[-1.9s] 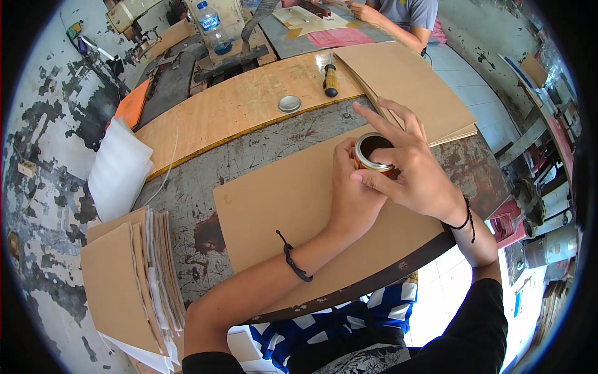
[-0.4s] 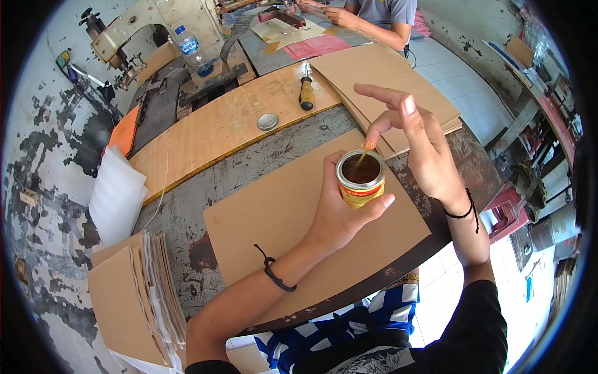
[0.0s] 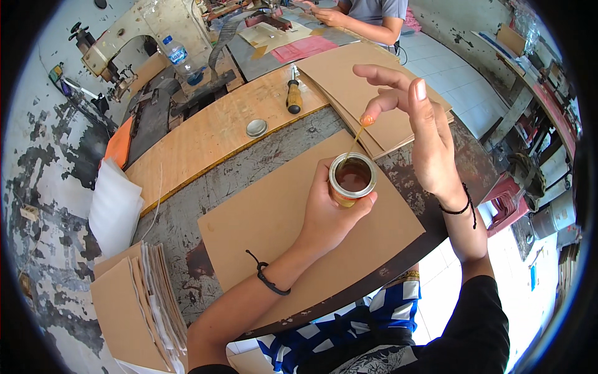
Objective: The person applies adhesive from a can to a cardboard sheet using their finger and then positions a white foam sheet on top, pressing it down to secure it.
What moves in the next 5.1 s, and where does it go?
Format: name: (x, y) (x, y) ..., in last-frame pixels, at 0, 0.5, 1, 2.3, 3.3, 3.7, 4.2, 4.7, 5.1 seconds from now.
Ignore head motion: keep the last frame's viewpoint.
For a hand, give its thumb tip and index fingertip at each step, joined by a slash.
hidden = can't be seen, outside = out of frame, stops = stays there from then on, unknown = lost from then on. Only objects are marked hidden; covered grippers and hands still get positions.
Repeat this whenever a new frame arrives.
yellow adhesive can: (352, 180) (355, 186) (357, 186) (356, 163) (303, 119) (300, 127) stops
left hand: (375, 194)/(353, 166) (364, 210)/(358, 163) (369, 210)/(358, 165) (373, 178)/(339, 154) (412, 274)/(414, 267) (413, 269)/(417, 265) (416, 271)/(416, 271) (410, 268)/(408, 271) (411, 275)/(411, 272)
right hand: (421, 80)/(367, 116) (465, 89)/(379, 110) (457, 97)/(370, 131) (364, 186)/(337, 124) (299, 125)/(301, 71) (299, 132)/(293, 103) (302, 231)/(293, 219) (355, 201)/(313, 168) (394, 201)/(347, 174)

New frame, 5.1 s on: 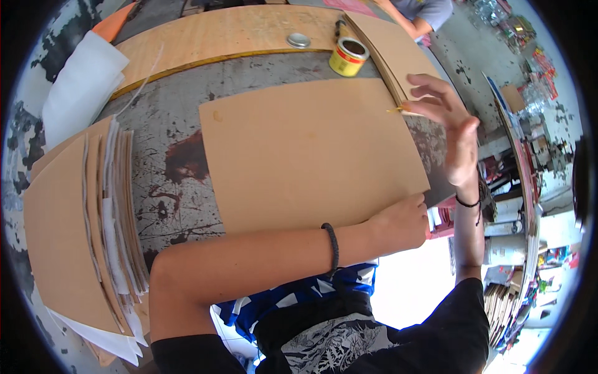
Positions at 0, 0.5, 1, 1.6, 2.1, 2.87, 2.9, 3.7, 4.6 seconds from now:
left hand: (402, 231)/(401, 228) (388, 230)/(384, 227) (388, 231)/(384, 230) (387, 230)/(385, 228) (392, 232)/(389, 227) (389, 231)/(383, 228) (389, 231)/(384, 229) (383, 230)/(383, 225) (386, 236)/(389, 236)
right hand: (483, 126)/(405, 107) (449, 184)/(415, 171) (462, 178)/(432, 168) (516, 164)/(455, 127) (390, 153)/(369, 145) (432, 187)/(414, 172) (432, 189)/(416, 174) unknown

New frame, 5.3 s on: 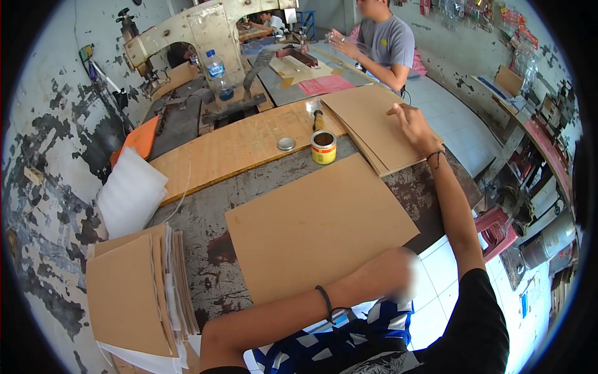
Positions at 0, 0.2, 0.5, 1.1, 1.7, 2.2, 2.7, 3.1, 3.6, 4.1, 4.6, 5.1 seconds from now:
left hand: (398, 281)/(398, 280) (395, 279)/(398, 277) (399, 278)/(403, 277) (397, 278)/(404, 275) (398, 278)/(401, 275) (399, 277)/(400, 277) (399, 279)/(401, 278) (399, 279)/(401, 278) (397, 278)/(400, 278) (396, 277)/(402, 273) (400, 296)/(403, 290) (400, 291)/(402, 287)
right hand: (396, 104)/(393, 112) (416, 83)/(404, 86) (434, 49)/(416, 53) (402, 159)/(394, 153) (404, 164)/(397, 160) (409, 137)/(394, 138) (399, 134)/(390, 142) (397, 151)/(398, 148) (407, 126)/(405, 124) (410, 131)/(407, 114) (383, 100)/(374, 88) (384, 97)/(374, 95)

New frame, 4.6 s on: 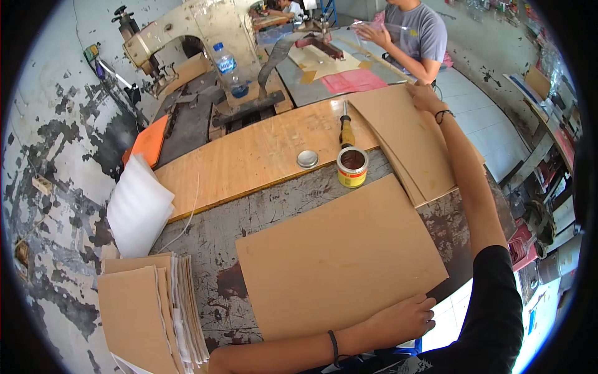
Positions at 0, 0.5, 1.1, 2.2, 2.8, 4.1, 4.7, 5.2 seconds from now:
white foam sheet: (137, 206) (137, 206) (137, 206) (142, 201) (200, 249) (332, 268) (342, 256) (325, 281)
left hand: (417, 332)/(421, 325) (418, 327)/(420, 322) (419, 324)/(419, 320) (439, 305)/(438, 301) (433, 361)/(434, 358) (270, 265)/(239, 231) (270, 248)/(250, 226) (253, 252)/(235, 230)
right hand: (414, 98)/(404, 84) (416, 96)/(404, 92) (419, 97)/(418, 94) (167, 173)/(163, 138) (315, 63)/(304, 18) (380, 184)/(364, 151) (410, 182)/(417, 144) (403, 290)/(443, 239)

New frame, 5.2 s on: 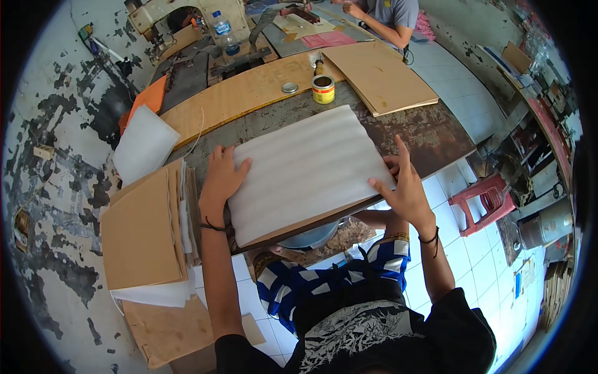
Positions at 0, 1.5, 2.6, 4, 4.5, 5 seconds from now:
left hand: (249, 161)/(233, 146) (266, 164)/(254, 141) (268, 163)/(262, 138) (272, 172)/(258, 150) (275, 175)/(259, 149) (274, 174)/(265, 150)
right hand: (374, 179)/(400, 136) (275, 186)/(263, 151) (331, 166)/(335, 124) (332, 169)/(334, 125) (322, 194)/(303, 157) (346, 183)/(333, 140)

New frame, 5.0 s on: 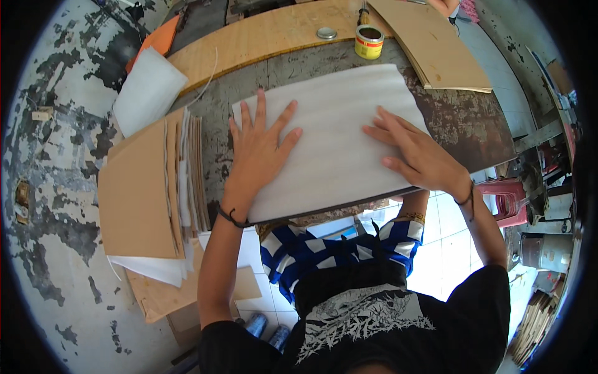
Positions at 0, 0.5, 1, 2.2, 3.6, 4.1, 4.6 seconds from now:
brown cardboard sheet: hidden hidden hidden hidden (129, 204) (125, 221) (133, 212)
white foam sheet: (327, 142) (343, 137) (344, 138) (348, 133) hidden hidden hidden
left hand: (298, 133)/(290, 102) (293, 151)/(330, 132) (295, 158)/(332, 134) (249, 104)/(230, 93) (110, 243)/(105, 238) (137, 248)/(122, 230) (197, 260)/(185, 246)
right hand: (386, 163)/(380, 108) (421, 174)/(430, 129) (413, 152)/(429, 100) (430, 105)/(449, 63) (168, 187)/(119, 183) (154, 200)/(125, 171) (168, 126)/(165, 90)

